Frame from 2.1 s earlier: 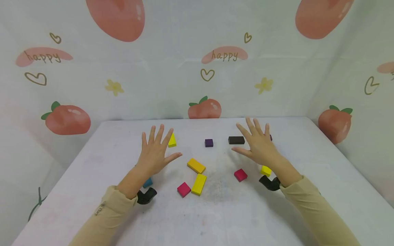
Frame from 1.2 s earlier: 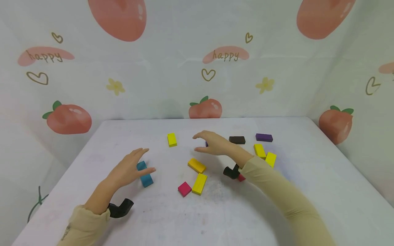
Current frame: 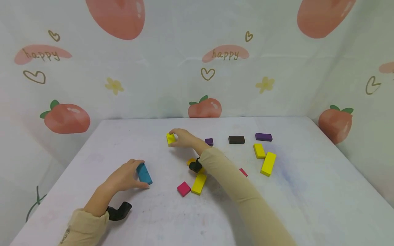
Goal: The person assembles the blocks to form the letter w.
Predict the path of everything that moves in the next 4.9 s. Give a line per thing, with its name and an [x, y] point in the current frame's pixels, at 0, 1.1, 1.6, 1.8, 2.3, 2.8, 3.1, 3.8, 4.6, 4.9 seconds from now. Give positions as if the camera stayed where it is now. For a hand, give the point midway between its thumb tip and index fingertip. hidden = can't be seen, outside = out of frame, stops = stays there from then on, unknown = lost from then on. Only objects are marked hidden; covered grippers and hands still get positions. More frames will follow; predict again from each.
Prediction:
blue rectangular block: [144, 174] [145, 174] [162, 170] [169, 169] [175, 166] stops
short yellow block: [171, 139] [170, 140] [170, 140] [170, 140] [170, 140] [171, 140] [170, 140] [171, 140] [168, 146] [168, 148]
left hand: [143, 176] [145, 177] [162, 171] [168, 170] [175, 168] [174, 167] [172, 168] stops

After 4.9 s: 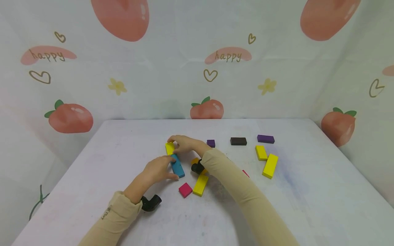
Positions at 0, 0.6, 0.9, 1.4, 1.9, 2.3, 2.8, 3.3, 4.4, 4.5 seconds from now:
red square block: [185, 190] [185, 190] [185, 190] [185, 190] [185, 190] [185, 190] [185, 190] [185, 190] [189, 179] [189, 179]
right hand: [168, 148] [168, 149] [168, 148] [174, 148] [183, 164] [186, 180] [184, 190] [184, 192] [189, 181] [188, 181]

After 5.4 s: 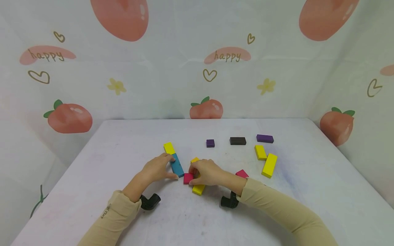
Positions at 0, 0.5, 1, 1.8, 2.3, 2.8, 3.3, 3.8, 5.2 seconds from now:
orange rectangular block: [195, 161] [195, 161] [195, 161] [199, 165] [199, 162] [199, 163] [199, 164] stops
right hand: [188, 181] [191, 170] [197, 164] [196, 167] stops

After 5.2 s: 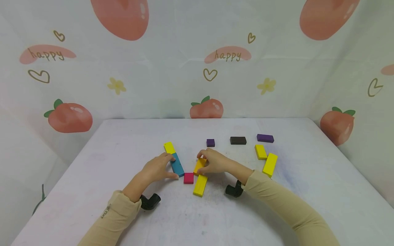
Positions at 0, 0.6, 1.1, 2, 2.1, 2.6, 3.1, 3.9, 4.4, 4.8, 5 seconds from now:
yellow rectangular block: [200, 186] [200, 186] [200, 186] [200, 186] [200, 186] [202, 182] [204, 165] [205, 152] stops
right hand: [195, 167] [195, 167] [199, 174] [197, 189] [197, 189] [200, 185] [203, 168] [203, 153] stops

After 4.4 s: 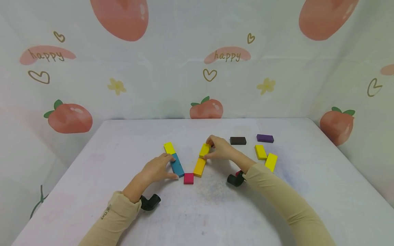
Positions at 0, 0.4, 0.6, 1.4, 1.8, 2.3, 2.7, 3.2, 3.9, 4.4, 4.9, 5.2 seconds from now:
right hand: [203, 151] [204, 150] [204, 151] [204, 153] [205, 151] [210, 143] [209, 143] [210, 143] [214, 145] stops

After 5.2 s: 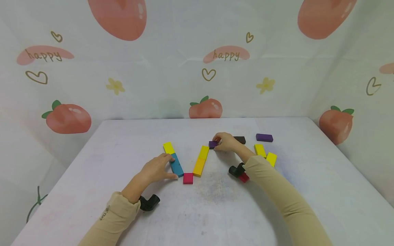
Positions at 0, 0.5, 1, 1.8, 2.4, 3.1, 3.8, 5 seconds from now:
dark brown rectangular block: [240, 139] [240, 139] [240, 139] [240, 139] [237, 140] [237, 141] [232, 146] [226, 151]
right hand: [212, 146] [212, 145] [219, 143] [237, 140] [238, 141] [238, 143] [233, 149] [225, 153]

